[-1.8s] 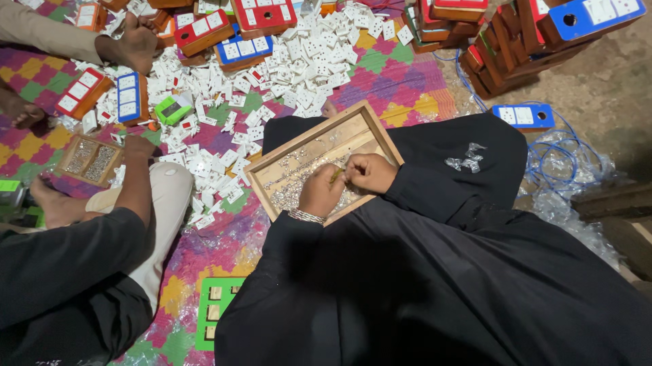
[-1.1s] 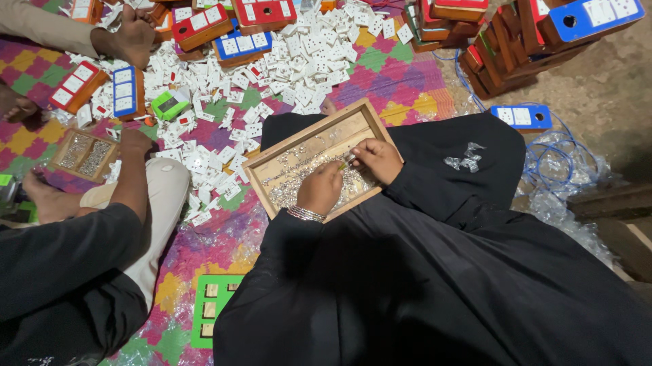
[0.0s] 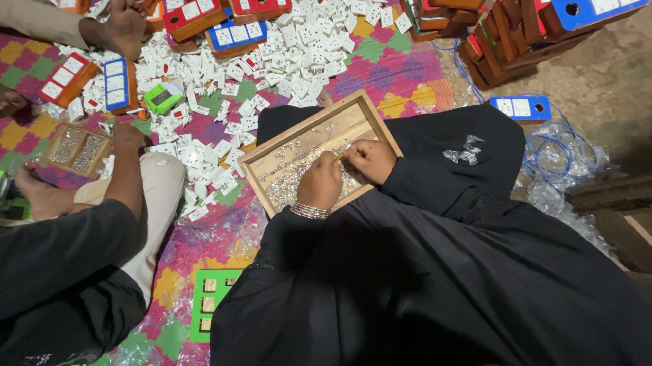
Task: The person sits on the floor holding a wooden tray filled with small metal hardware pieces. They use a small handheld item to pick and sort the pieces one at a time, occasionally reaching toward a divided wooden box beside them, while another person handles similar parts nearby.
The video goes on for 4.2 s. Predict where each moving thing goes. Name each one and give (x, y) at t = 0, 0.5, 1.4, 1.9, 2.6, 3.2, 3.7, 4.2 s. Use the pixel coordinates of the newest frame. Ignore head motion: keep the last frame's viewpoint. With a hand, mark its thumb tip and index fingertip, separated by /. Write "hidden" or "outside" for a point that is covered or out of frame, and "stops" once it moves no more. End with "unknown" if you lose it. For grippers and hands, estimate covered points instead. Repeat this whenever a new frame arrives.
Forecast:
small yellow screwdriver: (339, 157) (337, 160) (316, 166) (314, 167) (317, 159) (314, 157) (306, 158) (305, 160)
left hand: (338, 162)/(332, 159) (335, 167)/(329, 164) (324, 169)/(321, 168) (323, 171)/(321, 168) (317, 166)/(312, 162) (320, 158)/(317, 156) (315, 156)/(313, 157) (310, 163)/(306, 159)
right hand: (346, 154)/(349, 160) (344, 166)/(349, 166) (331, 173)/(334, 174) (330, 167)/(332, 171) (331, 174)/(336, 176) (339, 150)/(339, 152) (327, 154)/(325, 153) (317, 164)/(316, 163)

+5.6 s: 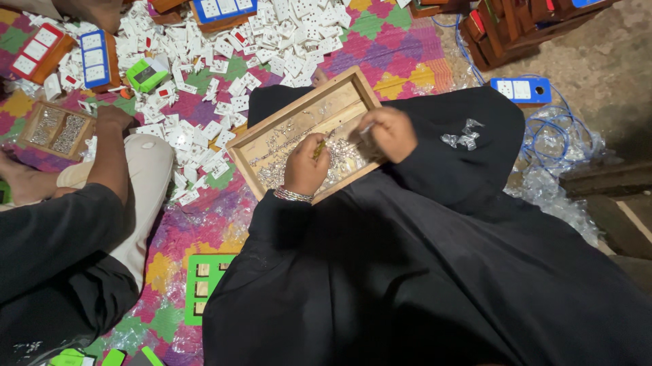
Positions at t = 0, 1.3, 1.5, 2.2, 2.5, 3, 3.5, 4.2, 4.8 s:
small yellow screwdriver: (319, 149) (345, 155) (349, 155) (333, 155) (336, 163) (333, 159) (317, 140) stops
left hand: (327, 147)/(324, 138) (349, 161)/(347, 151) (349, 169)/(350, 155) (338, 172)/(330, 156) (340, 177)/(334, 164) (326, 165)/(332, 161) (328, 141)/(326, 136) stops
right hand: (375, 127)/(362, 128) (428, 85)/(442, 62) (418, 82)/(432, 63) (343, 135)/(344, 116) (347, 131)/(347, 113) (345, 133)/(343, 116) (339, 140)/(336, 140) stops

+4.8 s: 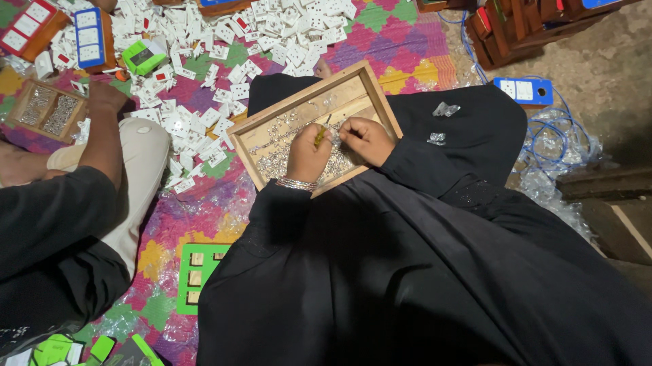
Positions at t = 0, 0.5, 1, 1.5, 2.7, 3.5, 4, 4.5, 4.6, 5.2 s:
left hand: (330, 135)/(326, 132) (335, 139)/(331, 139) (334, 144)/(330, 145) (332, 145)/(327, 133) (165, 55)/(159, 63) (139, 53)/(128, 55) (149, 39)/(127, 50) (147, 61)/(133, 59) (145, 61)/(128, 64) (147, 65)/(124, 65)
right hand: (342, 135)/(341, 138) (347, 138)/(346, 140) (345, 145)/(340, 144) (349, 124)/(350, 132) (328, 131)/(330, 130) (330, 131)/(331, 127) stops

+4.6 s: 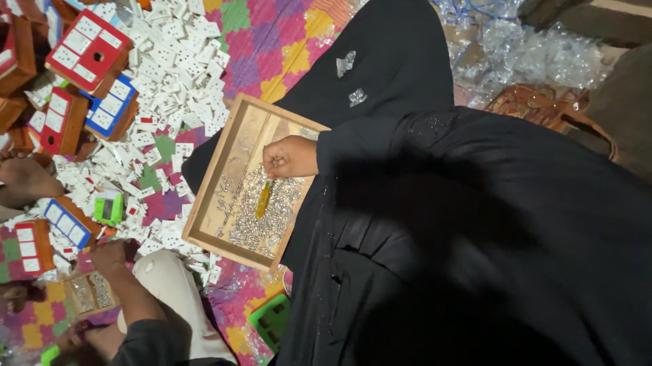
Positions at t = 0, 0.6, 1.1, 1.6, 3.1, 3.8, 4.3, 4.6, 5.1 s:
small yellow screwdriver: (264, 198) (264, 198) (264, 198) (264, 198) (278, 159) (278, 164) stops
left hand: (134, 227)/(127, 236) (136, 228)/(125, 240) (118, 229)/(110, 242) (78, 262)/(70, 269) (278, 174)/(270, 167) (280, 175)/(276, 168) (276, 176)/(270, 175) stops
right hand: (271, 177)/(271, 173) (271, 180)/(272, 175) (271, 181)/(272, 178) (271, 183)/(272, 179) (280, 146)/(280, 145) (281, 163)/(281, 162) (281, 170)/(288, 166) stops

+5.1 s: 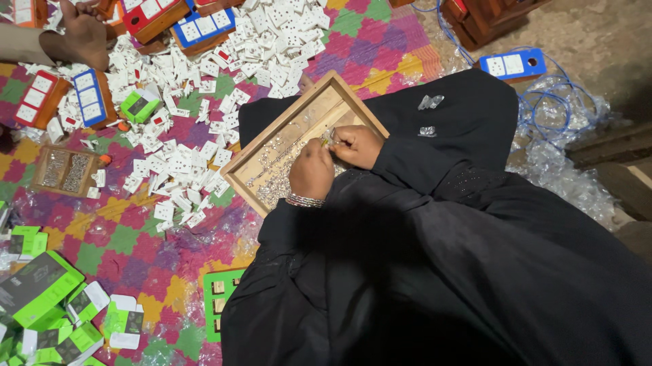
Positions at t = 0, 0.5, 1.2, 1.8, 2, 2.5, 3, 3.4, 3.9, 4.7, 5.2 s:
small yellow screwdriver: (326, 143) (322, 145) (317, 147) (323, 150) (320, 141) (321, 144) (329, 148) (328, 150) (321, 147) (228, 172) (171, 188)
left hand: (325, 148)/(320, 146) (313, 142)/(309, 136) (328, 146)/(323, 147) (324, 149)/(320, 144) (315, 145)/(311, 143) (319, 152)/(318, 143) (331, 152)/(327, 147) (332, 153)/(325, 151) (328, 149)/(323, 147) (318, 146)/(312, 151) (169, 206)/(169, 202)
right hand: (333, 148)/(342, 148) (331, 159)/(336, 159) (333, 147)/(336, 147) (329, 147)/(335, 151) (332, 151)/(338, 153) (333, 145)/(331, 147) (333, 147)/(335, 142) (336, 146)/(336, 140) (334, 151)/(325, 133) (337, 156)/(327, 149) (335, 203)/(326, 199)

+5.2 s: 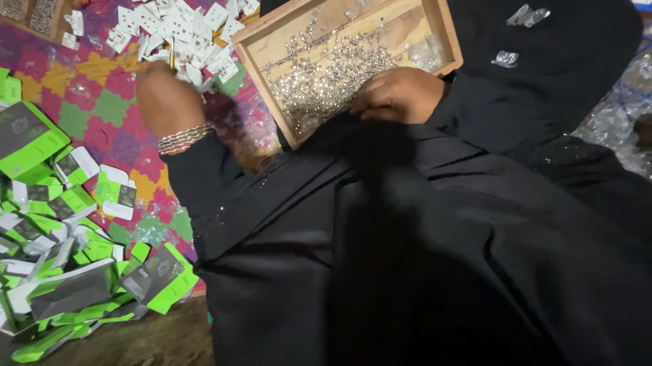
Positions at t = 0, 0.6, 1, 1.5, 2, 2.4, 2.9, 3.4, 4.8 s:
small yellow screwdriver: (172, 56) (295, 71) (292, 74) (347, 69) (403, 63) (393, 80) (381, 100) (342, 50) (353, 50)
wooden tray of small metal parts: (344, 53) (342, 51) (341, 57) (358, 32) (358, 32) (358, 32) (327, 42) stops
left hand: (170, 78)/(170, 73) (275, 79)/(277, 71) (274, 79)/(273, 76) (195, 57)/(188, 45) (395, 70)/(395, 60) (394, 91)/(391, 80) (370, 103)/(371, 99) (362, 56)/(352, 49) (358, 56)/(353, 42)
right hand: (368, 120)/(358, 112) (379, 151)/(345, 137) (370, 153)/(341, 140) (371, 149)/(341, 136) (369, 150)/(349, 139) (404, 96)/(393, 87) (389, 69)/(384, 62) (379, 51)/(386, 49) (371, 33)/(370, 37)

